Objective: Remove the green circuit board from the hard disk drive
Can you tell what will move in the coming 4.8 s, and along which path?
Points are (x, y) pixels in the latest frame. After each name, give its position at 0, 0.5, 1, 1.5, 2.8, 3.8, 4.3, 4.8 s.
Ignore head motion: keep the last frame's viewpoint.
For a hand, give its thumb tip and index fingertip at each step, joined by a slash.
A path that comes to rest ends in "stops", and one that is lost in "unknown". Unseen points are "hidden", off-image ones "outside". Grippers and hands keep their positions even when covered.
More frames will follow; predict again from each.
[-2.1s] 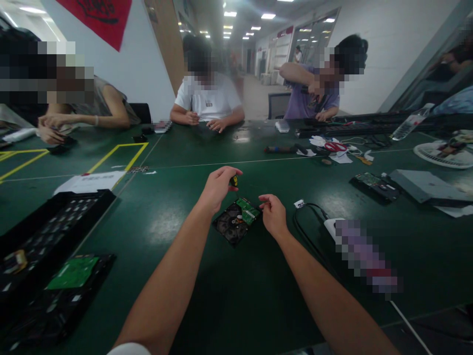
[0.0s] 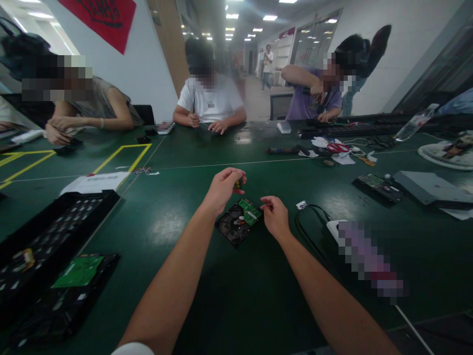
right hand: (268, 207)/(261, 200) (270, 211)/(263, 209) (270, 210)/(261, 209) (270, 199)/(265, 196) (273, 191)/(265, 192) (269, 200)/(263, 199) stops

